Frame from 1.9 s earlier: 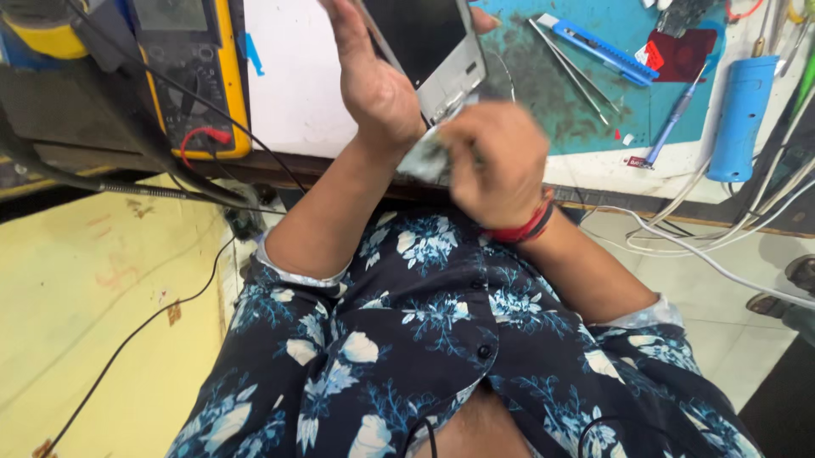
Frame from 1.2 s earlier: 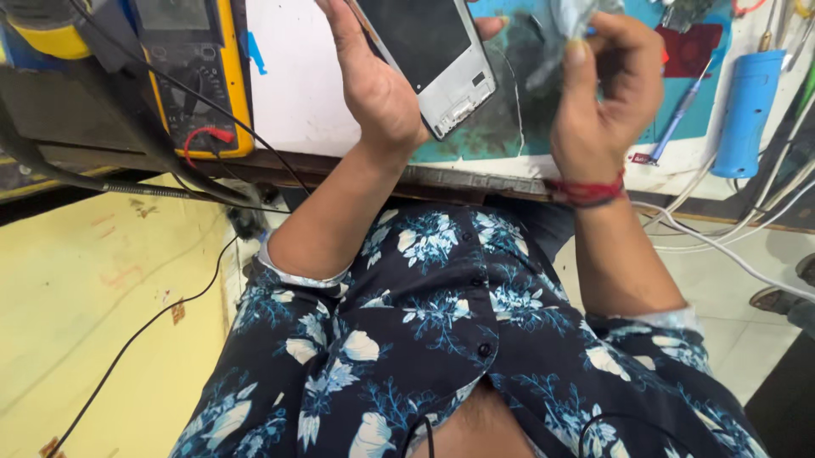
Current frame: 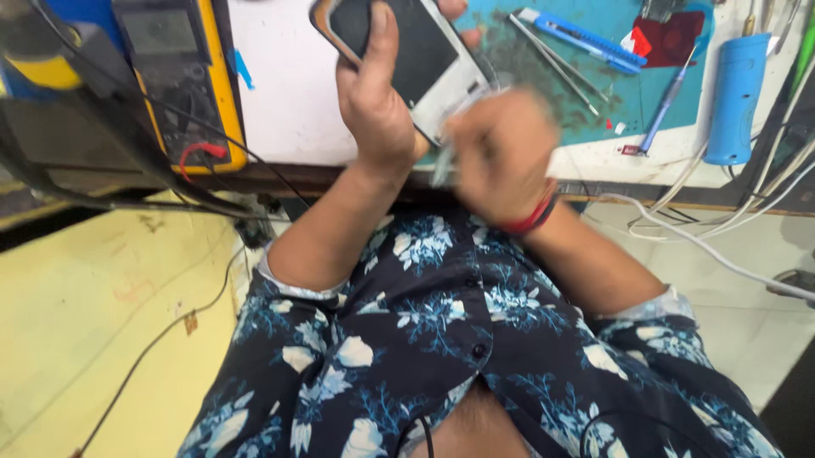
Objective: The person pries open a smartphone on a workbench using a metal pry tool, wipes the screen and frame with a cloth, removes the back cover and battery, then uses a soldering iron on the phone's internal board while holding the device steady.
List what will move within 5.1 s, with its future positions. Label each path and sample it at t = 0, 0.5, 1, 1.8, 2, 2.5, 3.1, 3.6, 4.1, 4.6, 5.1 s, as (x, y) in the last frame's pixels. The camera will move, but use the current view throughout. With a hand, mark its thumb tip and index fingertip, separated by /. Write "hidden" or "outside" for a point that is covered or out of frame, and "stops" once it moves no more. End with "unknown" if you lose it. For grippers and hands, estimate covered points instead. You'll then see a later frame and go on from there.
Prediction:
opened smartphone with blue frame: (405, 51) (391, 46) (382, 39) (382, 53) (392, 52) (457, 91) (398, 77) (387, 69) (388, 69) (381, 64) (401, 79)
small pale blue cloth: (448, 150) (518, 99) (422, 215) (511, 125) (521, 69) (489, 40) (477, 114) (479, 71) (450, 121) (419, 210) (465, 141)
left hand: (376, 8)/outside (357, 16)/outside (351, 22)/outside (357, 17)/(380, 6) (371, 18)/(393, 6) (463, 65)/(483, 42) (399, 71)/(418, 40) (339, 39)/(398, 38) (316, 67)/(384, 28) (348, 49)/(379, 25) (400, 69)/(416, 24)
right hand: (450, 113)/(459, 113) (552, 94)/(549, 80) (440, 189)/(442, 187) (526, 98)/(521, 95) (537, 95)/(542, 69) (511, 52)/(503, 37) (493, 108)/(489, 96) (465, 124)/(467, 109) (447, 138)/(438, 133) (444, 187)/(440, 183) (464, 116)/(465, 100)

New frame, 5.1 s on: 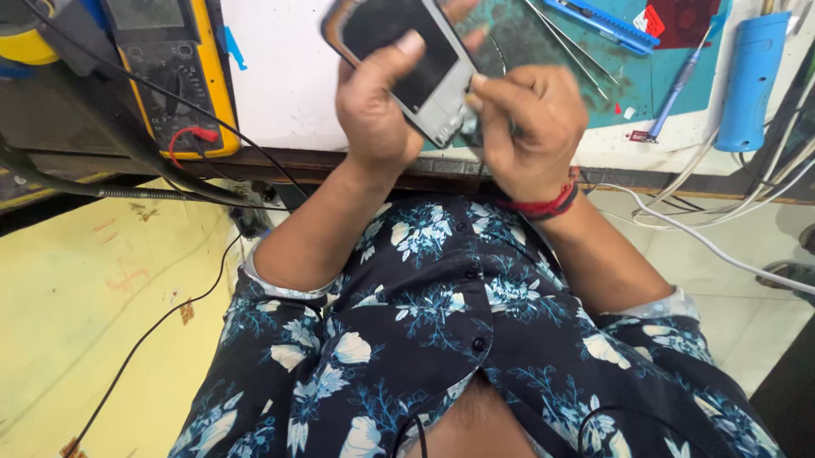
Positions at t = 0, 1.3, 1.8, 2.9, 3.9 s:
opened smartphone with blue frame: (405, 57) (473, 88) (430, 43) (409, 35) (379, 46)
small pale blue cloth: (471, 125) hidden (435, 100) (415, 153) hidden
left hand: (403, 47)/outside (479, 113)/(511, 43) (353, 19)/(464, 9) (304, 7)/outside (256, 10)/outside
right hand: (470, 98)/(472, 80) outside (440, 101)/(429, 89) (452, 113)/(456, 108) unknown

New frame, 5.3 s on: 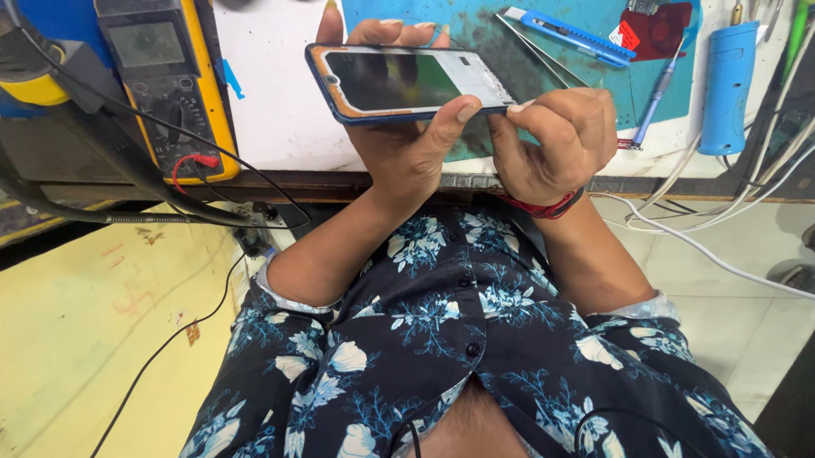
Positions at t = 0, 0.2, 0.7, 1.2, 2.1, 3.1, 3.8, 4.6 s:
opened smartphone with blue frame: (407, 84) (405, 82) (402, 85) (396, 88) (387, 72) (390, 60) (391, 61) (394, 66)
left hand: (472, 103)/(345, 30) (471, 102)/(341, 30) (470, 105)/(334, 35) (470, 108)/(324, 40) (442, 75)/(332, 28) (378, 49)/(387, 4) (378, 63)/(393, 16) (366, 63)/(384, 12)
right hand: (491, 108)/(518, 111) (490, 105)/(520, 109) (488, 100)/(518, 109) (489, 96)/(516, 101) (474, 77)/(511, 74) (470, 86)/(500, 95) (475, 85)/(503, 94) (474, 92)/(513, 95)

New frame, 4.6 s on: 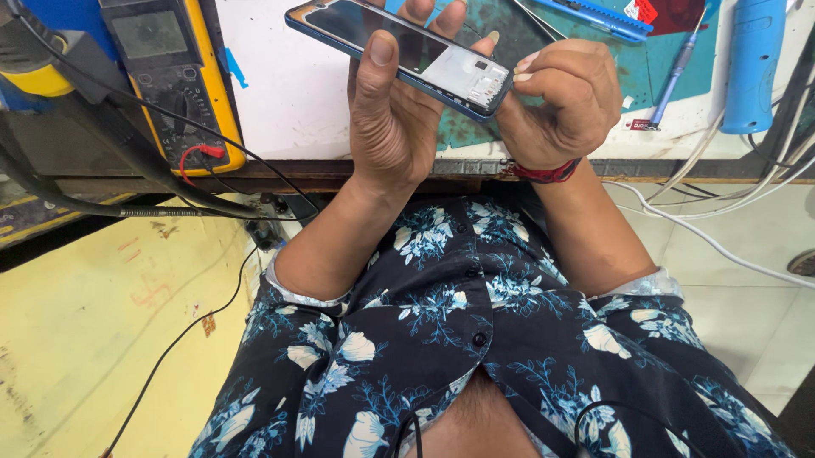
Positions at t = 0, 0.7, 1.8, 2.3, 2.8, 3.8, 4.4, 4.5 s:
opened smartphone with blue frame: (405, 53) (410, 55) (405, 37) (304, 63) (285, 72) (372, 63) (396, 68) (395, 68)
black replacement LCD screen with printed film: hidden hidden hidden hidden hidden (546, 15) (473, 53) (465, 59)
left hand: (378, 51)/outside (384, 54)/outside (474, 79)/(415, 11) (393, 110)/(298, 19) (340, 166)/outside (414, 148)/(398, 2) (437, 143)/(401, 23) (438, 143)/(403, 20)
right hand: (486, 80)/(526, 83) (484, 76)/(525, 92) (470, 91)/(500, 97) unknown

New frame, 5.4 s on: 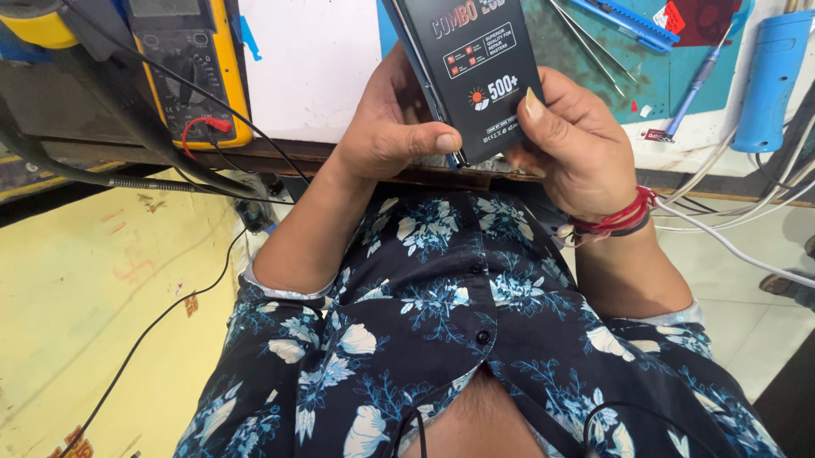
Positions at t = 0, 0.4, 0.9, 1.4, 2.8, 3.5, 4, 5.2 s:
opened smartphone with blue frame: (418, 61) (418, 64) (425, 68) (420, 69) (464, 38) (469, 31) (502, 27) (463, 51)
black replacement LCD screen with printed film: (478, 57) (475, 66) (452, 65) (443, 69) (477, 38) hidden hidden hidden
left hand: (451, 142)/(455, 31) (447, 140)/(458, 44) (443, 139)/(474, 15) (436, 145)/(474, 8) (489, 118)/outside (499, 94)/outside (488, 86)/outside (426, 89)/(486, 42)
right hand: (532, 98)/(497, 89) (496, 132)/(485, 69) (479, 133)/(489, 86) (469, 147)/(467, 111) (485, 146)/(483, 100) (495, 132)/(492, 93) (557, 93)/(563, 56) (513, 127)/(543, 105)

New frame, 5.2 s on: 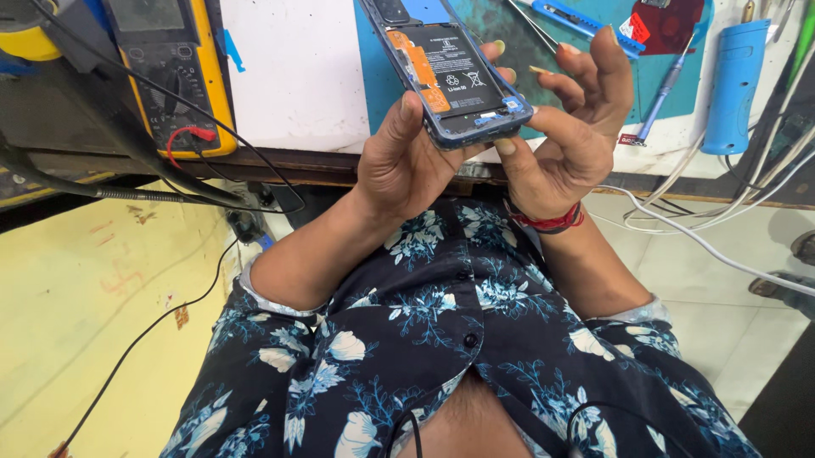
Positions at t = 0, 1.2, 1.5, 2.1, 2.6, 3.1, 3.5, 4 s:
opened smartphone with blue frame: (442, 61) (451, 75) (456, 82) (460, 85) (464, 93) (467, 92) (470, 98) (457, 106)
left hand: (405, 98)/(464, 53) (412, 112)/(479, 75) (418, 119)/(480, 81) (417, 121)/(489, 90) (422, 125)/(492, 109) (426, 123)/(497, 108) (425, 110)/(497, 112) (404, 116)/(481, 118)
right hand: (494, 134)/(522, 113) (488, 146)/(523, 106) (495, 171)/(541, 125) (492, 167)/(521, 131) (493, 157)/(519, 138) (498, 168)/(516, 146) (499, 151)/(518, 142) (481, 168)/(495, 151)

